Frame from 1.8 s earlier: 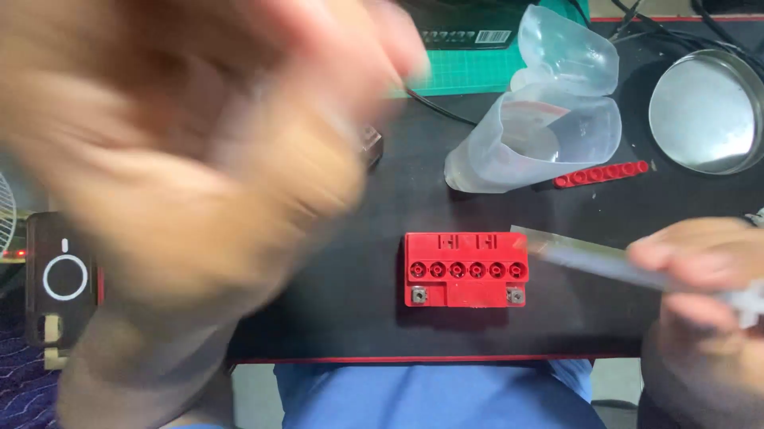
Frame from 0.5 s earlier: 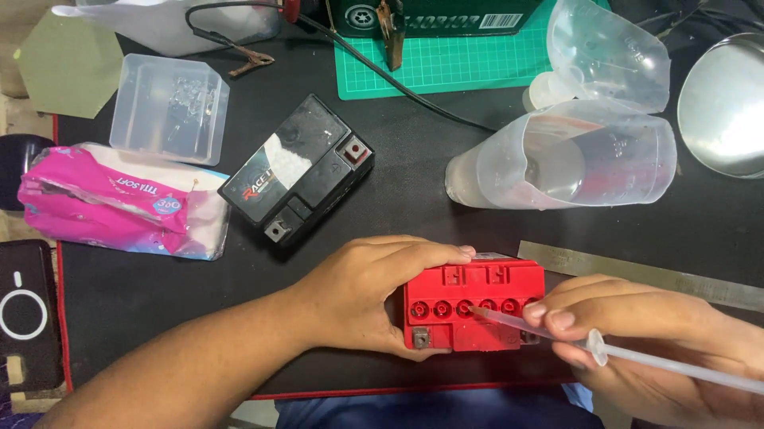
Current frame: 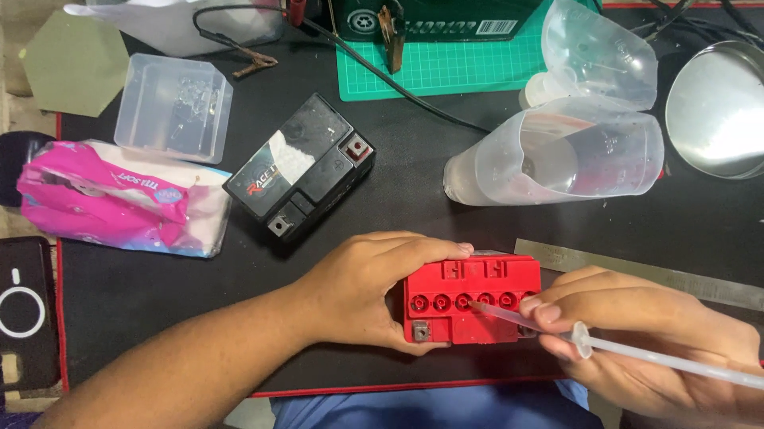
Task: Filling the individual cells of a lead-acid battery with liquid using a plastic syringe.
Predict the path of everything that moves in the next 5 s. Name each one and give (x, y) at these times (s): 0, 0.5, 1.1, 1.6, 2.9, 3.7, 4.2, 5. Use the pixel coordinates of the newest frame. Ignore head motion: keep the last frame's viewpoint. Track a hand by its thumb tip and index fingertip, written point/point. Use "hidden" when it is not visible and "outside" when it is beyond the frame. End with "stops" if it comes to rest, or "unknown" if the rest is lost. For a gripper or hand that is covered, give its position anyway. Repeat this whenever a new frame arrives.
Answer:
clear plastic syringe: (573, 338) (511, 335) (495, 335) (522, 343) (518, 342) (501, 334) (493, 327) (755, 292)
left hand: (444, 344)/(464, 253) (441, 347)/(463, 255) (443, 346)/(463, 253) (442, 345)/(465, 255) (444, 345)/(465, 254) (445, 345)/(465, 253) (444, 345)/(465, 255) (433, 366)/(453, 234)
right hand: (552, 344)/(550, 317) (574, 372)/(502, 323) (537, 353)/(500, 340) (649, 384)/(500, 338) (585, 383)/(510, 342) (533, 373)/(509, 345) (523, 364)/(533, 346) outside

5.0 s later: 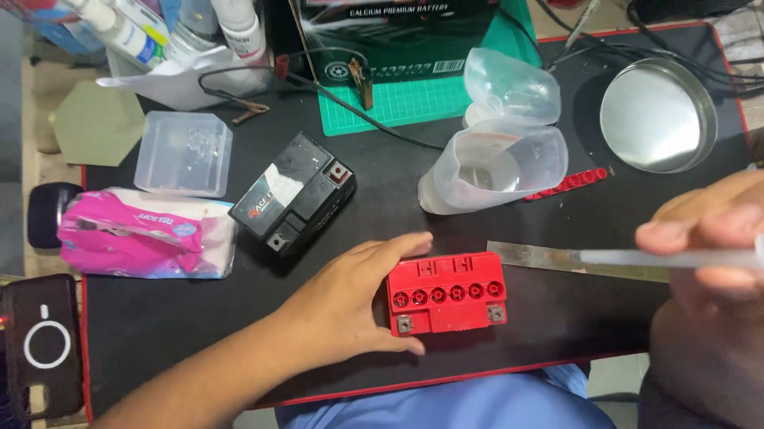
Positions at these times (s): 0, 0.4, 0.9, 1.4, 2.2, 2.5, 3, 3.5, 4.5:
clear plastic syringe: (663, 259) (646, 148) (588, 97) (540, 100) (530, 108) (528, 106) (524, 109) (535, 110) (537, 118)
left hand: (418, 358)/(425, 239) (378, 306)/(370, 273) (557, 72)/(517, 81) (525, 100)/(535, 86) (517, 124)/(534, 76) (523, 122)/(522, 95) (518, 124)/(517, 96) (522, 124)/(516, 106) (518, 133)/(521, 116)
right hand: (696, 264)/(691, 229) (707, 132)/outside (612, 88)/(696, 24) (561, 109)/(557, 101) (545, 123)/(543, 110) (542, 117)/(537, 102) (543, 107)/(549, 102) (568, 99)/(572, 92) (567, 113)/(586, 95)

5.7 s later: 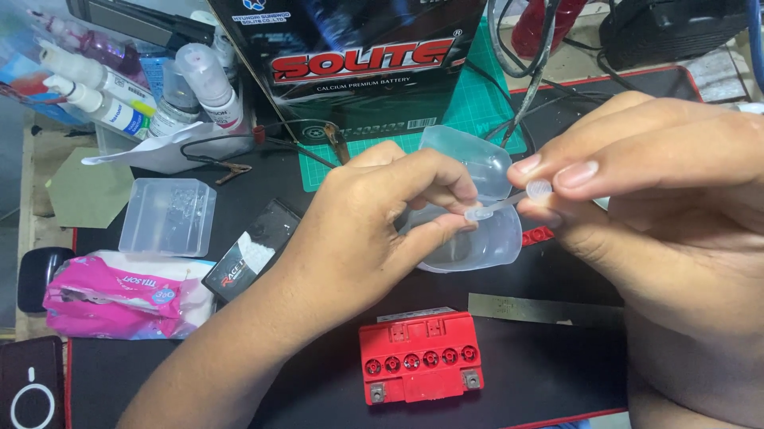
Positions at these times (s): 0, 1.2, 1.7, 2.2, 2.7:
right hand: (519, 200)/(549, 184) (533, 197)/(573, 179) (536, 192)/(584, 172) (528, 190)/(568, 168) (527, 191)/(562, 169)

